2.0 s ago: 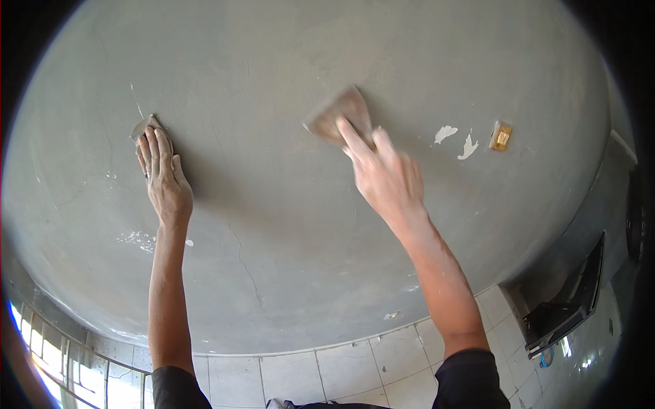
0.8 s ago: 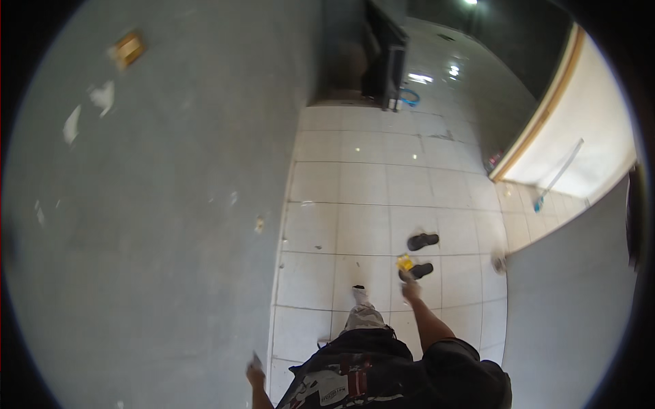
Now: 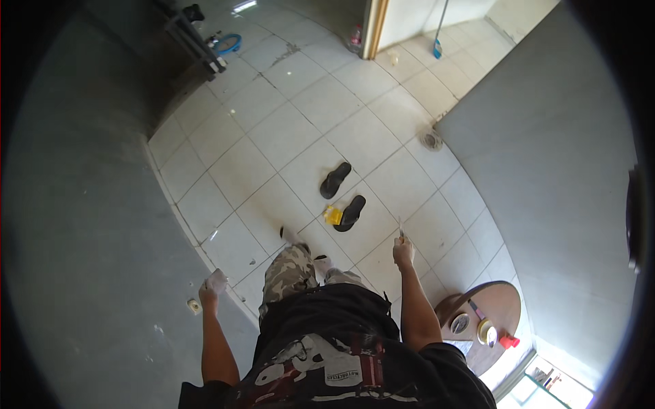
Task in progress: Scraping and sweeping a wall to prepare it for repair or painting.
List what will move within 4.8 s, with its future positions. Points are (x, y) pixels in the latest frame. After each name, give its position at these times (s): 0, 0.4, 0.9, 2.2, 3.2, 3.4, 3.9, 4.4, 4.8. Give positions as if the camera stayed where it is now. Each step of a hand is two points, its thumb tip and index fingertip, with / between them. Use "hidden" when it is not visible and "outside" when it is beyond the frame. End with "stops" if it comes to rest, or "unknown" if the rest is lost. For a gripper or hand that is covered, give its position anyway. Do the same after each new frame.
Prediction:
wide metal putty knife: (401, 231) (394, 259) (393, 216) (333, 74) (277, 41) (274, 45) (265, 59) stops
piece of sandpaper: (216, 280) (219, 252) (243, 161) (220, 121) (229, 47) (237, 51) (255, 52) stops
left hand: (209, 283)/(213, 283) (211, 251)/(213, 254) (235, 155)/(236, 160) (215, 127)/(216, 133) (224, 49)/(228, 53) (232, 53)/(234, 57) (241, 66)/(241, 74) (221, 60)/(223, 58) (259, 23)/(257, 20)
right hand: (397, 239)/(398, 238) (390, 260)/(395, 260) (385, 215)/(387, 217) (326, 69)/(330, 71) (271, 34)/(274, 35) (270, 39)/(271, 39) (268, 57)/(275, 53) (305, 67)/(321, 74) (311, 85)/(324, 98)

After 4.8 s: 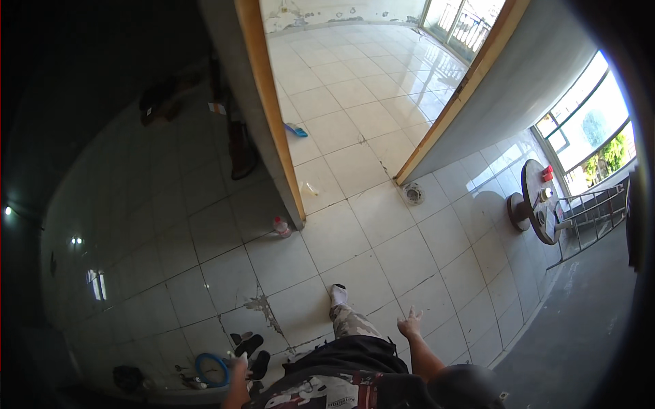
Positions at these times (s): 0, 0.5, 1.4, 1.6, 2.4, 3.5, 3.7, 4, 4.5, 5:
blue broom with grey handle: (295, 130) (295, 130) (295, 130) (295, 130) (257, 90) (427, 115) (445, 122) (459, 118) (466, 106) (475, 114)
left hand: (245, 354)/(230, 351) (343, 179)/(335, 168) (245, 74)/(237, 87) (239, 70)/(230, 83) (246, 52)/(247, 59) (446, 54)/(446, 55) (457, 52)/(457, 53) (473, 51)/(474, 50) (491, 53)/(490, 55) (501, 67)/(502, 68)
right hand: (400, 315)/(415, 304) (440, 294)/(451, 291) (424, 248)/(435, 254) (432, 197)/(439, 202) (394, 173)/(404, 180) (443, 80)/(441, 78) (459, 87)/(459, 85) (477, 88)/(477, 85) (486, 84)/(485, 83) (492, 95)/(491, 94)

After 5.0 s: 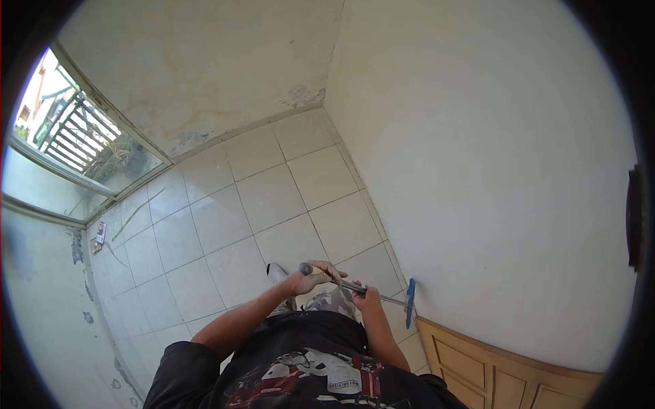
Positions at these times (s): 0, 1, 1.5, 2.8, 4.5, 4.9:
blue broom with grey handle: (358, 289) (282, 144) (282, 117) (263, 136) (275, 148) (223, 167)
left hand: (330, 277)/(337, 278) (254, 114)/(261, 111) (254, 101)/(259, 98) (222, 121)/(228, 127) (231, 141)/(239, 144) (181, 158)/(191, 162)
right hand: (367, 285)/(361, 283) (282, 142)/(283, 142) (282, 113)/(282, 113) (262, 135)/(265, 137) (274, 148)/(279, 151) (222, 184)/(225, 178)

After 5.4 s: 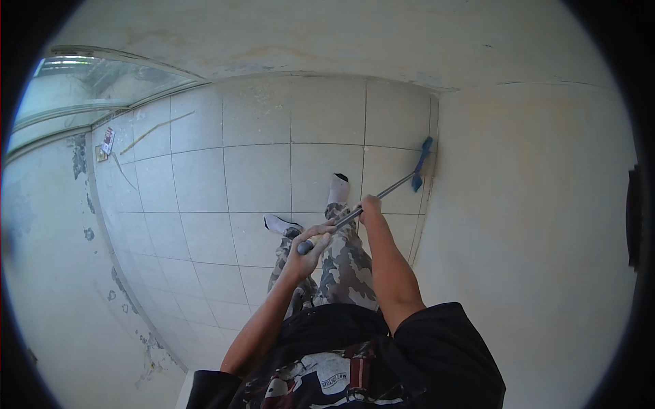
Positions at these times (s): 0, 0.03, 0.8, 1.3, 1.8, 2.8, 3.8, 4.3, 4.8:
blue broom with grey handle: (363, 208) (357, 207) (360, 251) (285, 277) (242, 261) (416, 118) (309, 170) (237, 163) (369, 174)
left hand: (329, 239)/(335, 232) (318, 244)/(324, 237) (324, 287)/(329, 282) (235, 358)/(232, 347) (204, 333)/(201, 326) (403, 139)/(398, 139) (242, 235)/(247, 237) (211, 253)/(215, 251) (277, 190)/(291, 194)
right hand: (345, 194)/(345, 194) (332, 193)/(332, 193) (346, 232)/(344, 234) (275, 270)/(295, 262) (229, 253)/(247, 249) (407, 112)/(407, 116) (314, 165)/(307, 171) (236, 165)/(235, 174) (364, 188)/(369, 179)

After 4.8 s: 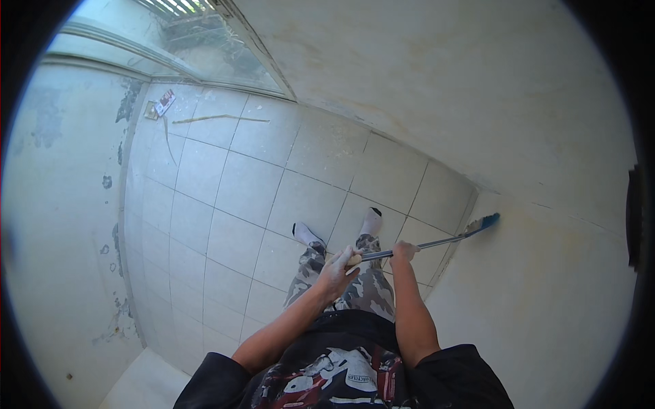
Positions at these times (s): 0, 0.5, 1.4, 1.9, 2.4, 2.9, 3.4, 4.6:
blue broom with grey handle: (407, 249) (301, 201) (303, 249) (208, 241) (280, 218) (272, 218) (325, 148) (266, 126)
left hand: (348, 248)/(357, 254) (242, 226)/(253, 226) (234, 281)/(245, 296) (140, 298)/(156, 315) (220, 247)/(234, 258) (229, 299)/(257, 315) (323, 292)/(313, 274) (429, 297)/(429, 295)
right hand: (391, 255)/(396, 248) (303, 208)/(306, 198) (301, 245)/(310, 236) (212, 240)/(236, 230) (293, 222)/(294, 228) (279, 221)/(283, 215) (345, 152)/(333, 147) (273, 122)/(278, 120)

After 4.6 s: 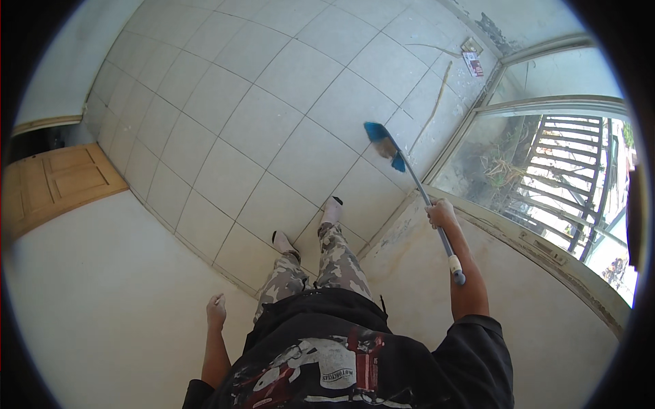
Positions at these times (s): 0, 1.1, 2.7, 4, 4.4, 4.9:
blue broom with grey handle: (426, 200) (410, 213) (405, 215) (416, 220) (422, 188) (388, 163)
left hand: (223, 297)/(222, 295) (195, 187)/(196, 177) (211, 206)/(211, 188) (211, 245)/(203, 228) (207, 245)/(202, 229) (234, 258)/(225, 248)
right hand: (426, 209)/(426, 213) (389, 244)/(400, 237) (378, 264)/(390, 256) (394, 273)/(408, 262) (406, 231)/(418, 220) (420, 257)/(421, 236)

